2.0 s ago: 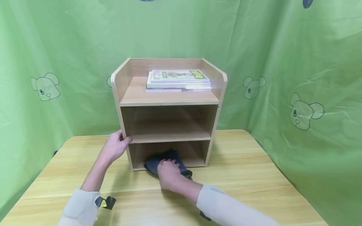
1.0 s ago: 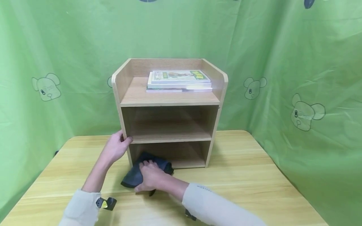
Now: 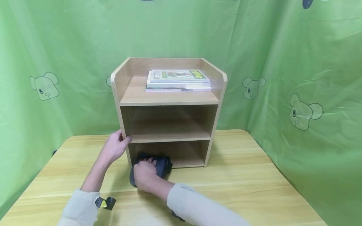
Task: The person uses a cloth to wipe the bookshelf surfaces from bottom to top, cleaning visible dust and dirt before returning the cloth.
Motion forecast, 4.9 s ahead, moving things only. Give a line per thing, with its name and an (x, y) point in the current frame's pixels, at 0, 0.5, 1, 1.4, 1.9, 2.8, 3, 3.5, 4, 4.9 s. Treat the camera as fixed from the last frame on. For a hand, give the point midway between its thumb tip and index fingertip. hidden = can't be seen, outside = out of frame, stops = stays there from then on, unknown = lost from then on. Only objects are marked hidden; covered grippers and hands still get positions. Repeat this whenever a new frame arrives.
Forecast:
dark blue cloth: (152, 167) (149, 168) (143, 168) (136, 162) (134, 157) (135, 156) (138, 156) (145, 165) (146, 167) (142, 164)
right hand: (149, 173) (149, 172) (146, 170) (142, 164) (142, 156) (143, 156) (144, 156) (147, 167) (148, 172) (147, 166)

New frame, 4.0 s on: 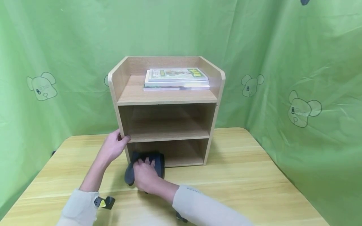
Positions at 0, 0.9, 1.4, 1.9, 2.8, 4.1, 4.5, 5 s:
dark blue cloth: (145, 166) (141, 164) (137, 156) (137, 156) (145, 164) (173, 163) stops
right hand: (147, 171) (146, 165) (143, 155) (143, 155) (147, 169) (176, 165) stops

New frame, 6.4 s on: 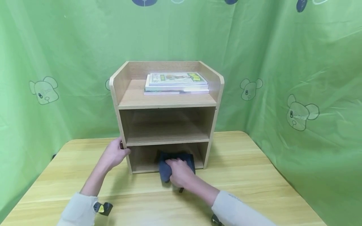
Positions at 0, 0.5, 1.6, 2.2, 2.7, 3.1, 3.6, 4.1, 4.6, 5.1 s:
dark blue cloth: (176, 165) (175, 158) (191, 140) (185, 141) (167, 141) (150, 143) (146, 145) (158, 142) (186, 140) (190, 140)
right hand: (180, 167) (181, 156) (198, 140) (188, 142) (168, 143) (150, 146) (147, 149) (160, 144) (190, 139) (193, 140)

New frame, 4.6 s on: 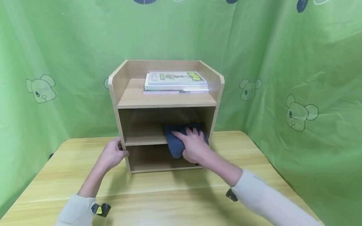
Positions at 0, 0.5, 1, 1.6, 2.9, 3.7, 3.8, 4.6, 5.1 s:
dark blue cloth: (186, 139) (190, 139) (174, 140) (144, 142) (189, 138) (153, 141) (145, 142) (128, 133) (123, 125)
right hand: (189, 139) (193, 140) (176, 140) (145, 144) (191, 138) (154, 142) (147, 144) (138, 129) (133, 121)

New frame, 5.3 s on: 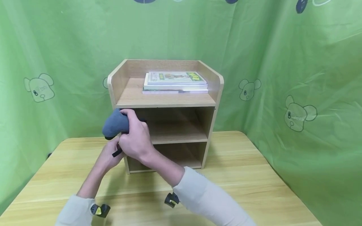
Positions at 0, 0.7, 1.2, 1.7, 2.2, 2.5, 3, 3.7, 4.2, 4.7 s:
dark blue cloth: (121, 124) (127, 126) (138, 138) (139, 143) (128, 133) (124, 123) (125, 125) (140, 137) (162, 133) (164, 133)
right hand: (133, 123) (137, 124) (140, 140) (140, 144) (137, 130) (133, 121) (134, 123) (142, 140) (162, 136) (167, 136)

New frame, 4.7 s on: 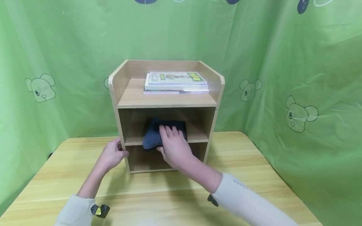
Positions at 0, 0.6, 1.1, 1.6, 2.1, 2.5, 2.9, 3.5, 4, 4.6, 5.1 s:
left hand: (139, 147) (139, 147) (139, 146) (139, 146) (139, 146) (139, 146) (139, 146) (138, 147) (142, 163) (190, 133) (189, 137)
right hand: (168, 137) (168, 136) (195, 123) (223, 124) (211, 136) (211, 140) stops

